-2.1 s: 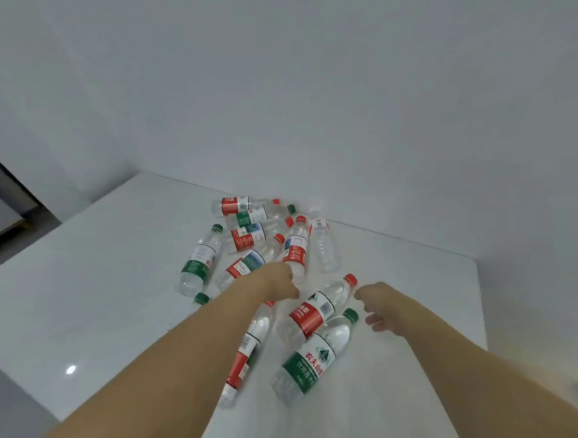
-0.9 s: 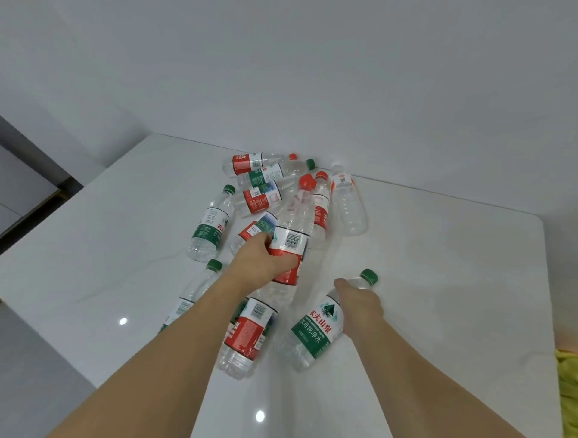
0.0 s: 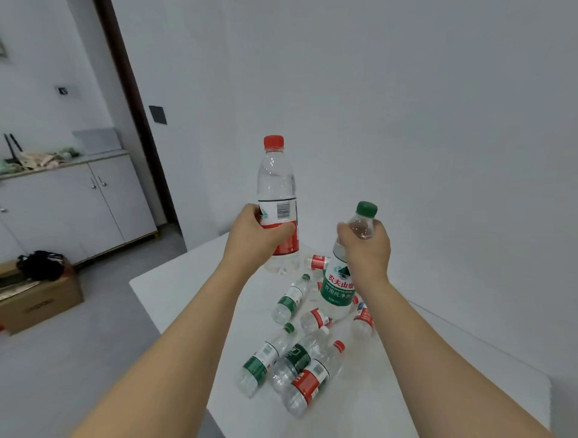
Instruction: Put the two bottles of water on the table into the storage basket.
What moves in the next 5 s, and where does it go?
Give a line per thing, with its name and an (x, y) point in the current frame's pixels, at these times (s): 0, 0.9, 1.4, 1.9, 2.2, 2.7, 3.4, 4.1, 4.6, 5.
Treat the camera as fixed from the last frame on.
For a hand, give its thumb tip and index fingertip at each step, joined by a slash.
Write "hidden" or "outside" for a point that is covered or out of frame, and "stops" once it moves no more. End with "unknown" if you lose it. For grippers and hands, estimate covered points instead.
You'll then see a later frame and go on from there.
red-capped water bottle with red label: (278, 206) (94, 143) (91, 121) (68, 115) (58, 108) (74, 106) (74, 99) (72, 93) (83, 112) (94, 127)
green-capped water bottle with green label: (346, 264) (149, 172) (136, 138) (98, 130) (83, 121) (94, 115) (90, 104) (90, 94) (95, 110) (102, 124)
left hand: (289, 225)/(275, 212) (113, 159)/(104, 150) (107, 133)/(97, 125) (82, 124)/(75, 117) (70, 117)/(66, 111) (83, 114)/(80, 109) (82, 106)/(78, 101) (78, 99)/(77, 98) (87, 116)/(85, 115) (98, 132)/(97, 129)
right hand: (340, 224)/(350, 222) (147, 146)/(159, 146) (134, 118)/(142, 118) (98, 113)/(105, 113) (83, 105)/(91, 105) (93, 101)/(102, 101) (91, 94)/(94, 94) (89, 87)/(91, 85) (92, 101)/(95, 101) (97, 119)/(99, 117)

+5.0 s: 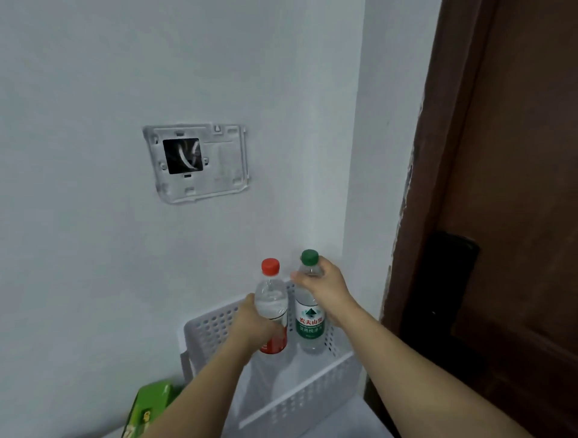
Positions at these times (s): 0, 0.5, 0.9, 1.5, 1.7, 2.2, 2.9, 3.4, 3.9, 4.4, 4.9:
red-capped water bottle with red label: (272, 309) (278, 321) (277, 317) (278, 319) (277, 317) (279, 324) (279, 324) hidden hidden hidden hidden
left hand: (283, 333)/(273, 303) (289, 340)/(282, 331) (285, 338)/(280, 343) (288, 336)/(282, 337) (289, 337)/(283, 337) (287, 303)/(259, 285) outside unknown
right hand: (289, 273)/(297, 263) (290, 279)/(291, 278) (293, 278)/(296, 270) (292, 280)/(299, 265) (293, 280)/(307, 263) (364, 289)/(375, 262) outside unknown

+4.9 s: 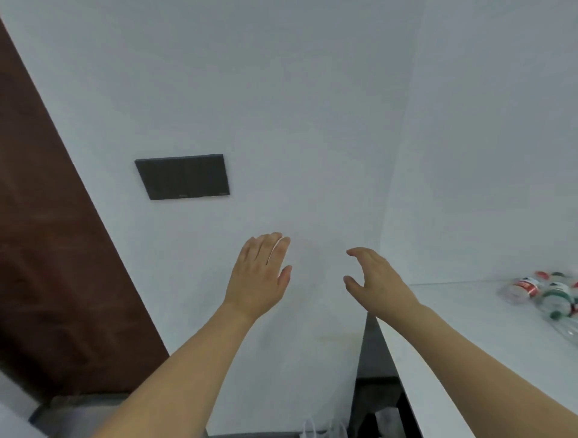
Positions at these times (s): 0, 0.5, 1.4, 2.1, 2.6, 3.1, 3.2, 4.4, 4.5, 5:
green-capped water bottle with green label: (568, 329) (568, 329) (568, 329) outside outside outside outside outside (517, 255) (122, 316)
red-capped water bottle with red label: hidden outside outside outside outside outside outside outside outside (293, 254)
left hand: (285, 265)/(282, 240) (433, 280)/(420, 254) outside/(570, 264) outside outside outside outside outside outside (186, 297)/(90, 273)
right hand: (347, 274)/(349, 248) (501, 290)/(490, 264) outside outside outside outside outside outside outside (237, 189)/(247, 168)

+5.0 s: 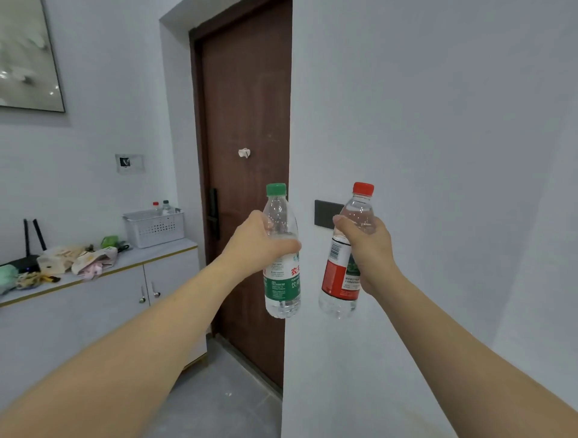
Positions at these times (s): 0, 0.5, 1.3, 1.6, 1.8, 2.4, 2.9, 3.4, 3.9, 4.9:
green-capped water bottle with green label: (281, 252) (200, 194) (142, 179) (139, 173) (134, 172) (131, 190) (131, 209) (131, 211) (130, 211) (135, 201)
red-capped water bottle with red label: (348, 251) (245, 201) (176, 188) (172, 182) (163, 175) (147, 194) (143, 204) (142, 211) (142, 213) (144, 208)
left hand: (301, 244)/(281, 228) (219, 199)/(204, 189) (158, 185)/(147, 181) (149, 176)/(134, 174) (139, 174)/(127, 172) (137, 197)/(129, 192) (138, 215)/(127, 212) (138, 218)/(129, 214) (138, 218)/(129, 214) (148, 196)/(142, 191)
right hand: (334, 216)/(348, 212) (240, 183)/(249, 183) (177, 179)/(182, 179) (169, 175)/(174, 174) (159, 169)/(164, 168) (143, 191)/(149, 186) (139, 199)/(142, 197) (138, 205)/(141, 203) (137, 207)/(139, 205) (164, 190)/(166, 184)

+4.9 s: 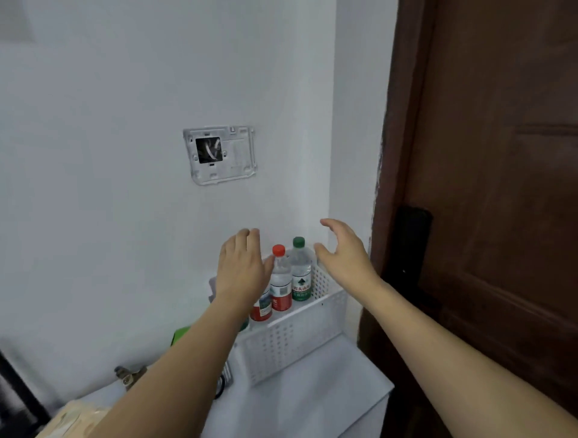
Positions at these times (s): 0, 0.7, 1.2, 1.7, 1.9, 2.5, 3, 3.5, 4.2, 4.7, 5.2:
left hand: (270, 255)/(253, 234) (550, 318)/(537, 268) unknown
right hand: (318, 242)/(321, 218) outside unknown

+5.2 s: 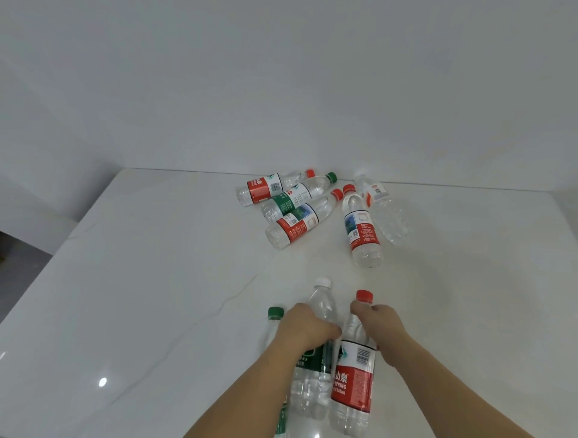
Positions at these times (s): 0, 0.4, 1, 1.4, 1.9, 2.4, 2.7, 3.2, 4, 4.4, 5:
white-capped water bottle with dark green label: (314, 350) (304, 317) outside hidden hidden hidden outside outside outside outside outside
red-capped water bottle with red label: (356, 364) (362, 358) hidden hidden hidden hidden outside outside outside outside outside
left hand: (340, 332)/(322, 323) (320, 312)/(308, 298) outside unknown
right hand: (352, 310)/(354, 322) (371, 292)/(372, 298) outside unknown

